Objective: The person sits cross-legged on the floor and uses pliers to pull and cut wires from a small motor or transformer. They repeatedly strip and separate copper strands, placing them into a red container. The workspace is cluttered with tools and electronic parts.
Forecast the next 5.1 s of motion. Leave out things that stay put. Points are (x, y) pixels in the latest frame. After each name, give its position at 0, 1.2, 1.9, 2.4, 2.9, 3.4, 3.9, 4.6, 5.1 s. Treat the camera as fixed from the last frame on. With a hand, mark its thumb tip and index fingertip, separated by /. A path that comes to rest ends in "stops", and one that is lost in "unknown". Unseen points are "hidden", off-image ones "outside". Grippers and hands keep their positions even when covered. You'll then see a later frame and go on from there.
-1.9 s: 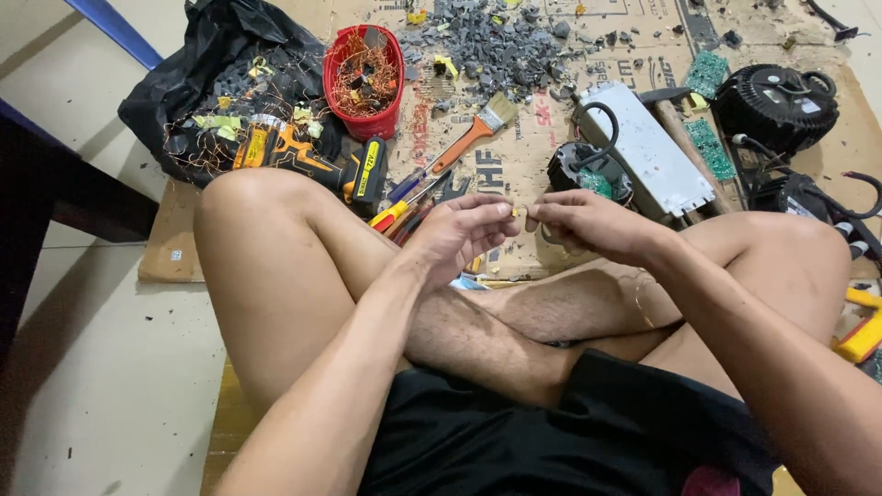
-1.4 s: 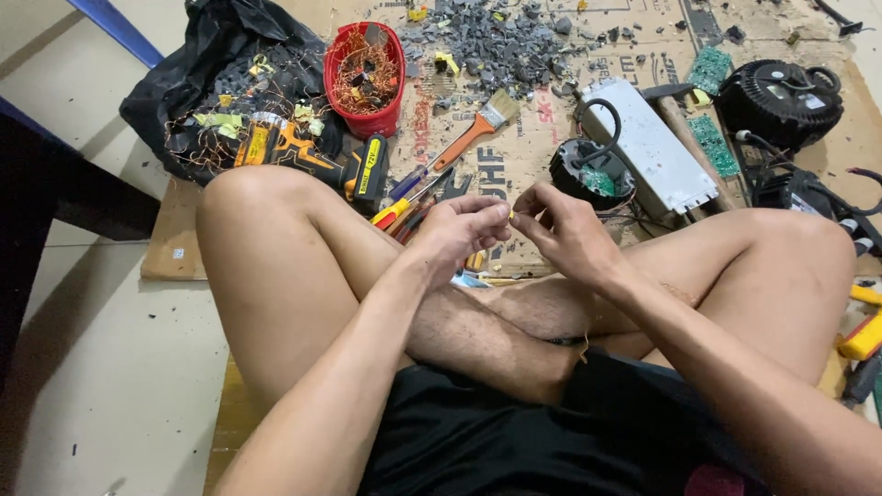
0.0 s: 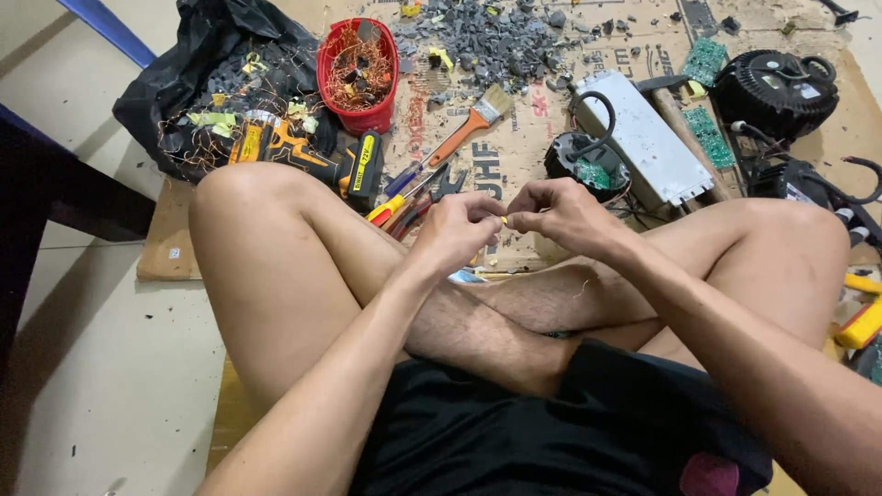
small yellow-taped coil bobbin: (502, 219) (505, 237) (493, 234) (507, 236) (498, 234) (498, 224) hidden hidden hidden
thin copper wire strand: (584, 285) (620, 311) (619, 310) (618, 313) (613, 300) (606, 302) (635, 318) (611, 302) (618, 295)
left hand: (496, 225)/(504, 215) (503, 245)/(497, 246) (492, 227)/(490, 225) (504, 246)/(501, 243) (495, 246)/(502, 235) (498, 228)/(490, 232) (489, 228)/(482, 237) (482, 205)/(477, 223) (463, 181)/(460, 211)
right hand: (512, 224)/(511, 219) (516, 236)/(525, 251) (504, 244)/(499, 250) (525, 221)/(537, 235) (511, 235)/(515, 248) (508, 225)/(509, 238) (502, 233)/(508, 238) (504, 222)/(503, 232) (521, 212)/(512, 231)

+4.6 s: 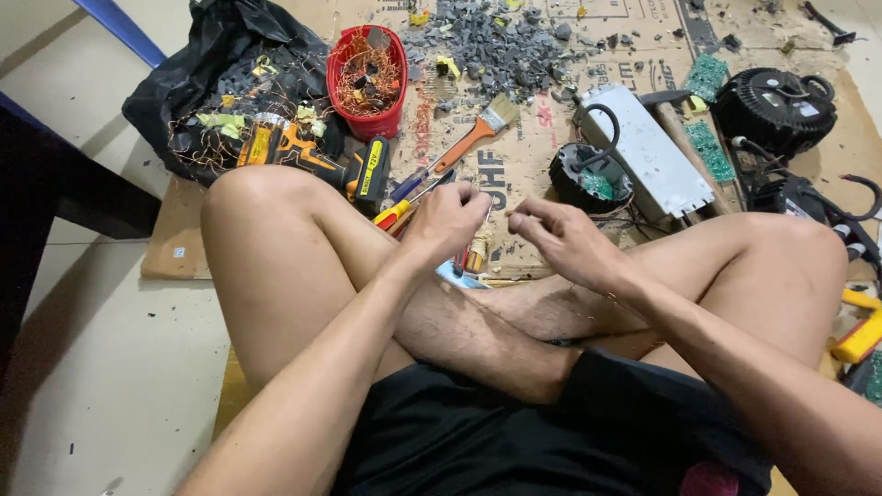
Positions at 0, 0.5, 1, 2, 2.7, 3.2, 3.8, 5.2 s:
small yellow-taped coil bobbin: hidden hidden hidden (505, 205) (508, 226) (511, 214) (497, 215) (497, 206)
thin copper wire strand: (615, 303) (622, 297) (618, 292) (569, 289) (601, 301) (586, 296) (598, 291) (594, 303)
left hand: (488, 204)/(483, 222) (469, 180)/(466, 210) (466, 184)/(461, 204) (497, 204)/(503, 210) (490, 224)/(499, 214) (501, 215)/(506, 221) (491, 220)/(496, 211) (484, 206)/(491, 201)
right hand: (511, 222)/(509, 231) (527, 212)/(517, 231) (535, 209)/(525, 225) (513, 202)/(508, 219) (515, 231)/(511, 238) (526, 211)/(526, 210) (503, 233)/(515, 237) (523, 212)/(523, 225)

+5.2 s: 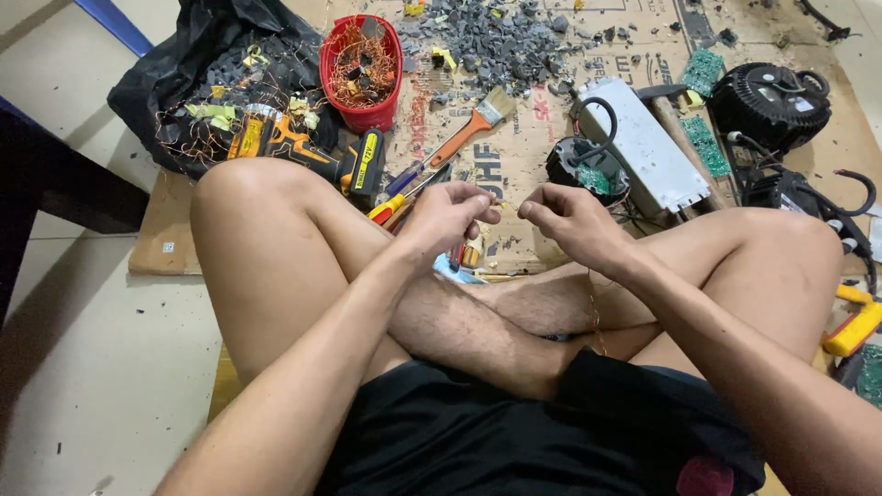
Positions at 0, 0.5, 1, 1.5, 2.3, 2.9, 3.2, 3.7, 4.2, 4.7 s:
thin copper wire strand: (594, 300) (593, 304) (590, 297) (617, 307) (588, 318) (619, 307) (574, 325) (573, 327) (581, 322) (579, 320)
left hand: (485, 202)/(492, 198) (495, 218)/(500, 202) (490, 211)/(499, 207) (493, 224)/(503, 220) (493, 213)/(497, 206) (496, 219)/(498, 208) (504, 228)/(495, 211) (499, 216)/(486, 215) (499, 211)/(494, 216) (487, 200)/(491, 207)
right hand: (524, 209)/(524, 222) (520, 220)/(522, 223) (505, 208)/(514, 221) (524, 230)/(533, 229) (510, 211)/(508, 206) (511, 210)/(518, 224) (499, 212)/(503, 228) (509, 205)/(513, 218) (514, 210)/(519, 220) (507, 208)/(514, 218)

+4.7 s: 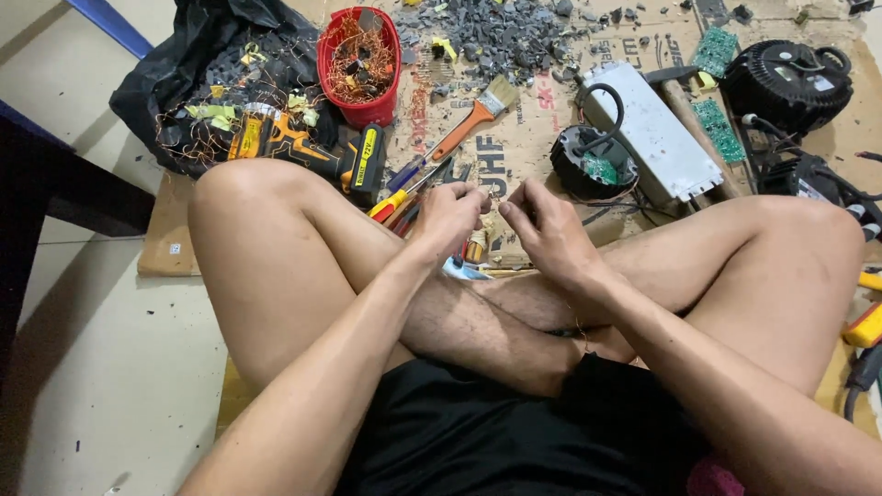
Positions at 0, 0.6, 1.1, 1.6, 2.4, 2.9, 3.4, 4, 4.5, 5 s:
thin copper wire strand: (579, 320) (579, 319) (593, 332) (593, 319) (599, 284) (602, 265) (599, 266) (591, 271) (584, 276) (584, 274)
left hand: (484, 200)/(488, 206) (494, 196)/(500, 209) (489, 199)/(487, 214) (495, 203)/(496, 189) (475, 205)/(481, 198) (451, 176)/(460, 183) (470, 188)/(475, 195) (459, 184)/(471, 182) (470, 178)/(473, 188) (464, 188)/(468, 187)
right hand: (503, 207)/(510, 217) (514, 200)/(504, 212) (505, 197)/(502, 209) (512, 197)/(510, 202) (555, 192)/(559, 197) (617, 158)/(612, 190) (611, 158)/(610, 193) (598, 159)/(597, 194) (571, 169)/(576, 203) (572, 172)/(578, 206)

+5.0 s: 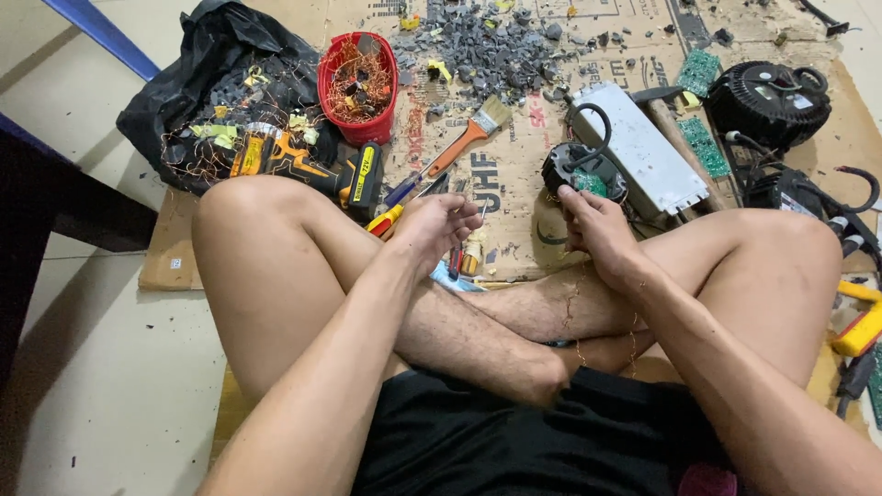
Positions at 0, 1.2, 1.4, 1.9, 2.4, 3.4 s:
thin copper wire strand: (576, 282) (585, 284) (660, 265) (641, 199) (593, 205) (488, 218)
left hand: (459, 198)/(463, 198) (396, 115)/(414, 113) (428, 83)/(433, 101) (515, 189)/(519, 189) (491, 186)/(504, 208) (462, 169)/(490, 198)
right hand: (563, 183)/(569, 216) (609, 170)/(603, 198) (658, 146)/(654, 163) (692, 138)/(669, 139) (559, 150)/(553, 188) (479, 199)/(481, 175)

